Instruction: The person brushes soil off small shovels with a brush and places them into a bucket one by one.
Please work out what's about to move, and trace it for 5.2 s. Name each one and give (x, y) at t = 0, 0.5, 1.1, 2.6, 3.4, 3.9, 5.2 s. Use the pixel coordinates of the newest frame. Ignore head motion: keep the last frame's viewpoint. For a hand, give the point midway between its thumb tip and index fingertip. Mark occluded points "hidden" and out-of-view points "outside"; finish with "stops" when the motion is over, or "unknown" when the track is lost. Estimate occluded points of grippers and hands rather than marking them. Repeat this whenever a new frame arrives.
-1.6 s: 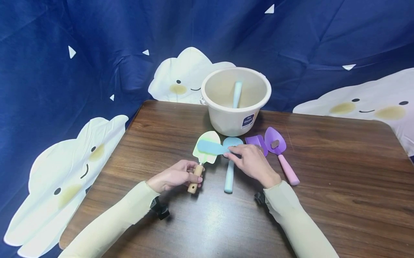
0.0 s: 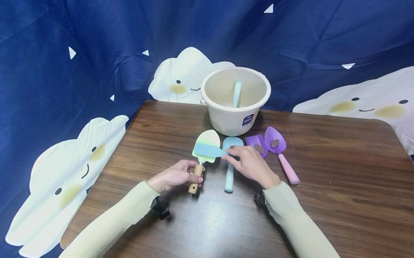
light blue spatula: (221, 153) (229, 141) (220, 154) (228, 140) (219, 158) (220, 153) (221, 153)
right hand: (228, 155) (235, 144) (226, 157) (235, 143) (225, 160) (227, 156) (227, 155)

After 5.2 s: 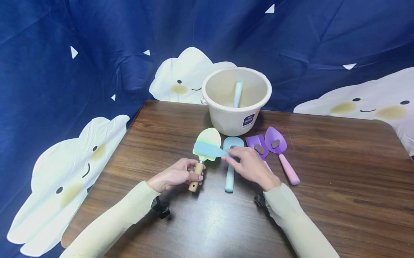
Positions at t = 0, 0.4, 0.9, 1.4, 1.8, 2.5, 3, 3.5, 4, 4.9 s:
green shovel with wooden handle: (202, 159) (200, 164) (202, 162) (201, 162) (201, 162) (199, 159) (195, 156) (196, 154) (198, 155) (201, 158)
light blue spatula: (221, 153) (219, 159) (226, 146) (230, 140) (233, 140) (237, 139) (233, 141) (222, 151) (221, 154) (227, 147)
left hand: (208, 175) (208, 175) (207, 178) (207, 179) (206, 179) (203, 176) (202, 169) (203, 167) (204, 168) (203, 174)
right hand: (228, 155) (225, 161) (232, 151) (238, 143) (240, 142) (245, 142) (241, 144) (229, 155) (228, 157) (233, 149)

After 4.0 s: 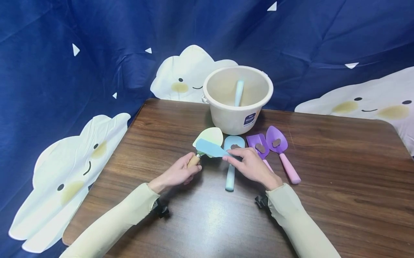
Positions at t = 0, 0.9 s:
light blue spatula: (222, 153) (228, 146)
right hand: (229, 156) (234, 148)

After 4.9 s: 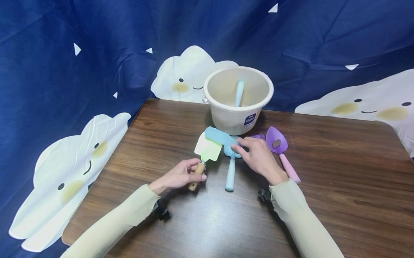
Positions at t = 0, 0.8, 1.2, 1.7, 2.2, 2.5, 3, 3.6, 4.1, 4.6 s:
light blue spatula: (231, 141) (225, 145) (228, 140) (233, 138) (220, 156) (222, 154) (231, 142) (225, 147) (222, 154) (229, 144)
right hand: (237, 144) (232, 150) (234, 144) (239, 142) (227, 159) (229, 158) (238, 145) (232, 152) (230, 156) (236, 146)

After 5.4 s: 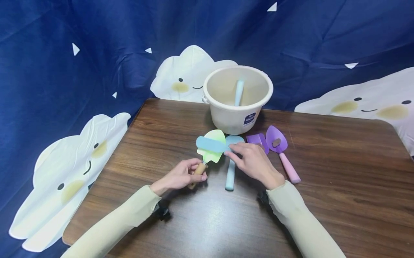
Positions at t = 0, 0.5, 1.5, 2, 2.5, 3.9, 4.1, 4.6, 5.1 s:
green shovel with wooden handle: (206, 160) (205, 160) (203, 159) (202, 159) (202, 159) (190, 128) (197, 123) (210, 111) (214, 110)
light blue spatula: (224, 148) (222, 151) (236, 137) (222, 154) (226, 148) (230, 151) stops
left hand: (210, 175) (210, 176) (209, 176) (209, 172) (207, 174) (196, 141) (203, 133) (213, 120) (216, 119)
right hand: (232, 153) (229, 153) (242, 140) (229, 158) (233, 151) (235, 153) (236, 155) stops

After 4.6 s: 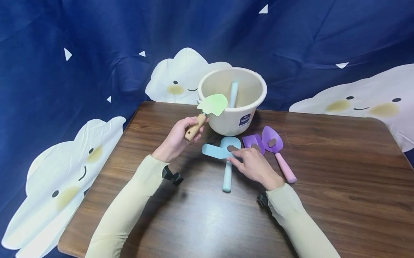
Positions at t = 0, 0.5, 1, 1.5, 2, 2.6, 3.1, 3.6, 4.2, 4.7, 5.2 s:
green shovel with wooden handle: (205, 113) (209, 112) (212, 106) (214, 103) (227, 101) stops
light blue spatula: (227, 154) (227, 154) (226, 153) (228, 152) (241, 153) (264, 146) (268, 145) (263, 147) (261, 148) (258, 148) (254, 149)
left hand: (208, 121) (211, 121) (210, 111) (210, 106) (198, 115) (214, 157) (232, 175) (234, 177) (232, 177) (232, 181) (232, 184)
right hand: (233, 158) (232, 158) (232, 156) (234, 154) (248, 155) (273, 150) (276, 149) (271, 151) (268, 152) (266, 152) (263, 153)

